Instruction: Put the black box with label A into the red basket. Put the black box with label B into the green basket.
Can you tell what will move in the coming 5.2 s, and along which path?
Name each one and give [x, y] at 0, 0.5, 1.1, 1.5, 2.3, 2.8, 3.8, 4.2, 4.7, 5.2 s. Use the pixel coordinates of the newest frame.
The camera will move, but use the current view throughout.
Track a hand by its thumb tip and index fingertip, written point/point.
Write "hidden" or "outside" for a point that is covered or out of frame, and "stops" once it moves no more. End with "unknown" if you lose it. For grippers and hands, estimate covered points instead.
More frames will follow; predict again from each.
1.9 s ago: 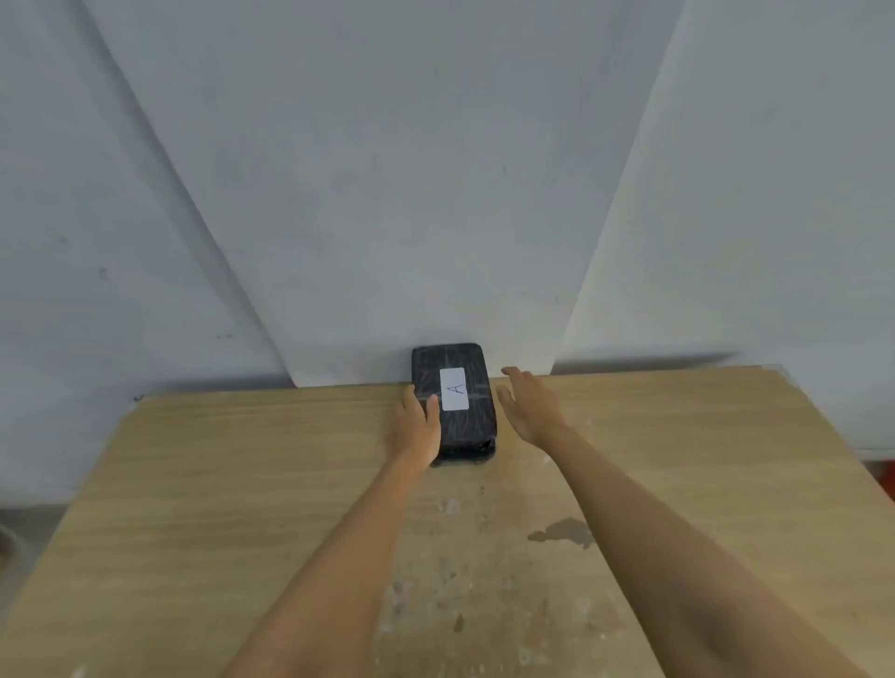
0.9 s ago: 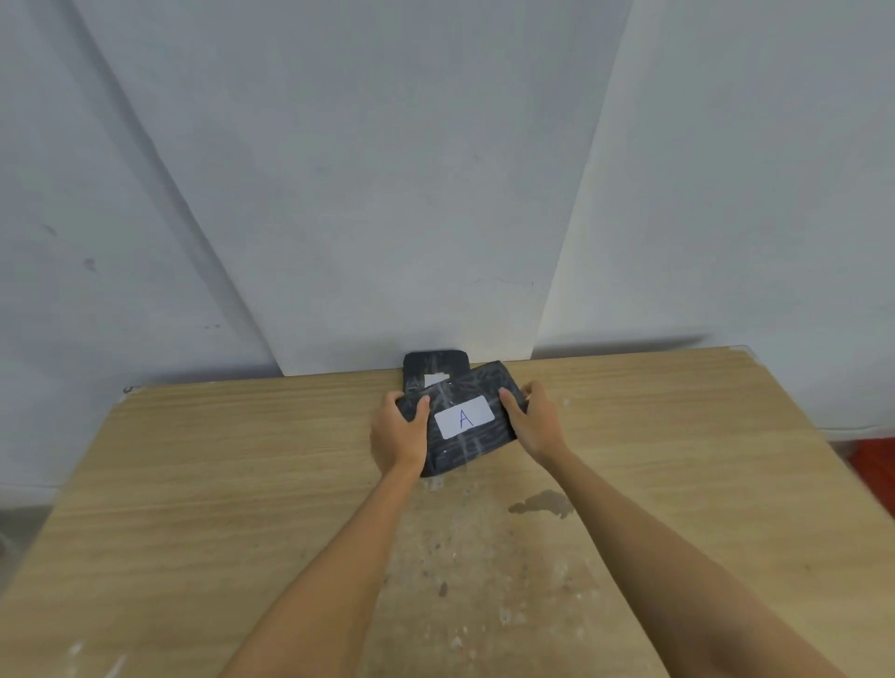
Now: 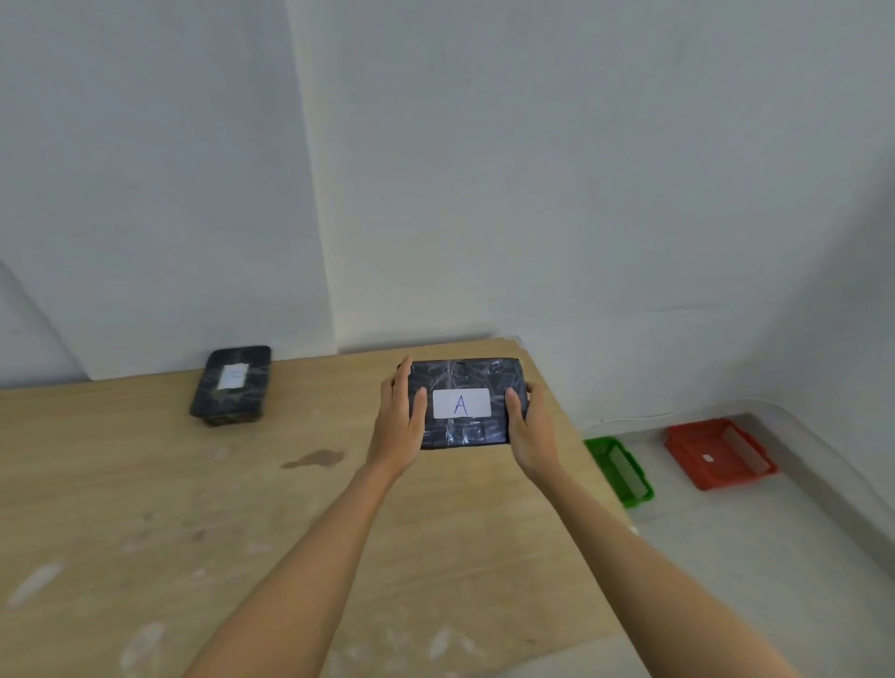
black box with label A: [466, 403] [721, 421] [861, 359] outside [810, 375] [728, 436] [709, 442] stops
left hand: [434, 391]/[421, 358] [677, 399]/[666, 370] [823, 337]/[812, 319] [869, 337]/[851, 323] [794, 368]/[777, 358] [715, 436]/[700, 426] [714, 421]/[697, 416] [771, 341]/[751, 333] [829, 261]/[806, 247] [838, 310]/[808, 294]
right hand: [523, 393]/[525, 394] [775, 420]/[768, 428] outside outside [834, 367]/[825, 370] [755, 428]/[747, 425] [758, 419]/[755, 411] [810, 338]/[801, 329] [854, 254]/[840, 242] [852, 292]/[829, 275]

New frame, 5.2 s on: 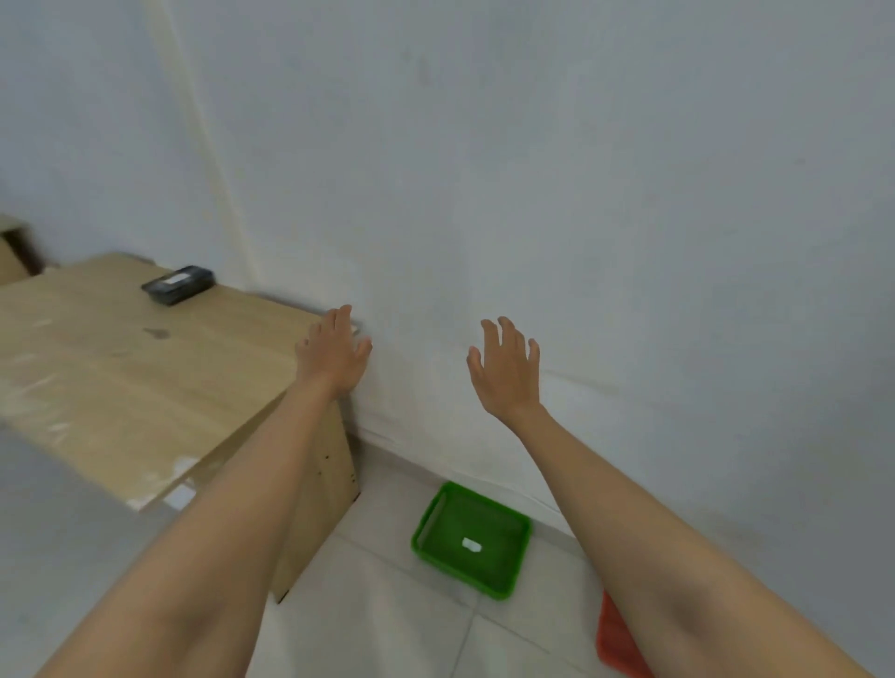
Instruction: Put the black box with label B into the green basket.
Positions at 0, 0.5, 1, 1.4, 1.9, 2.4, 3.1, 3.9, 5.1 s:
black box with label B: [178, 284] [178, 284] [178, 284] [178, 284] [178, 284] [178, 281] [175, 294] [109, 310] [357, 424]
left hand: [358, 338]/[337, 309] [173, 318]/[161, 297] [99, 283]/[93, 266] [69, 271]/[73, 257] [104, 278]/[116, 268] [163, 270]/[173, 259] [166, 278]/[175, 269] [84, 286]/[103, 274] [329, 389]/[346, 373]
right hand: [469, 350]/[479, 327] [291, 319]/[306, 304] [192, 283]/[210, 274] [142, 280]/[165, 274] [141, 296]/[164, 292] [164, 285]/[194, 288] [168, 293]/[187, 302] [105, 302]/[131, 306] [372, 425]/[387, 439]

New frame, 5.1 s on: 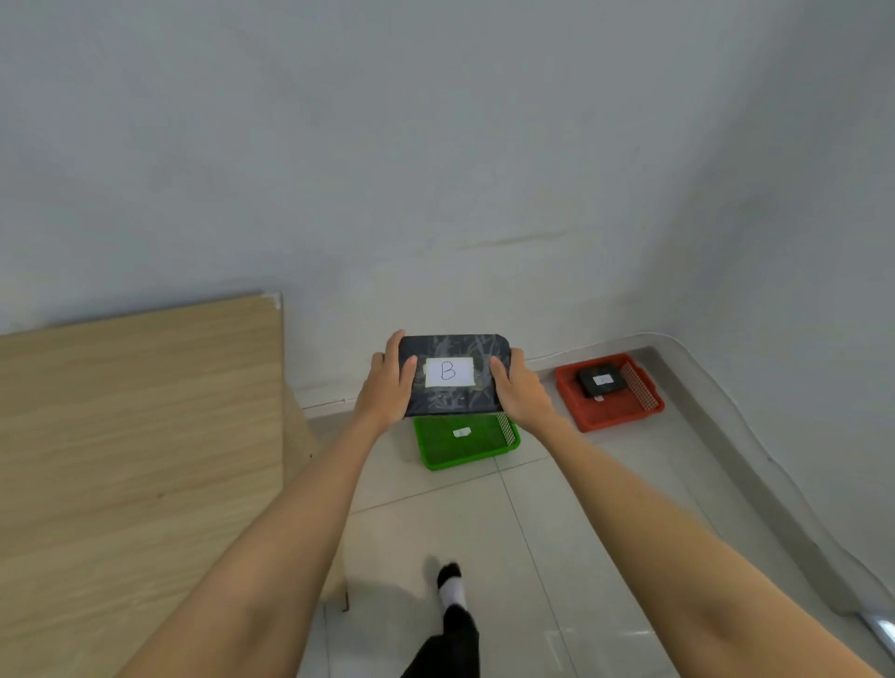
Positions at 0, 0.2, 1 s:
black box with label B: [453, 373] [473, 349] [476, 399]
left hand: [411, 355]/[401, 331] [437, 330]/[426, 312] [458, 392]/[448, 381]
right hand: [493, 359]/[500, 365] [510, 333]/[512, 339] [504, 393]/[504, 385]

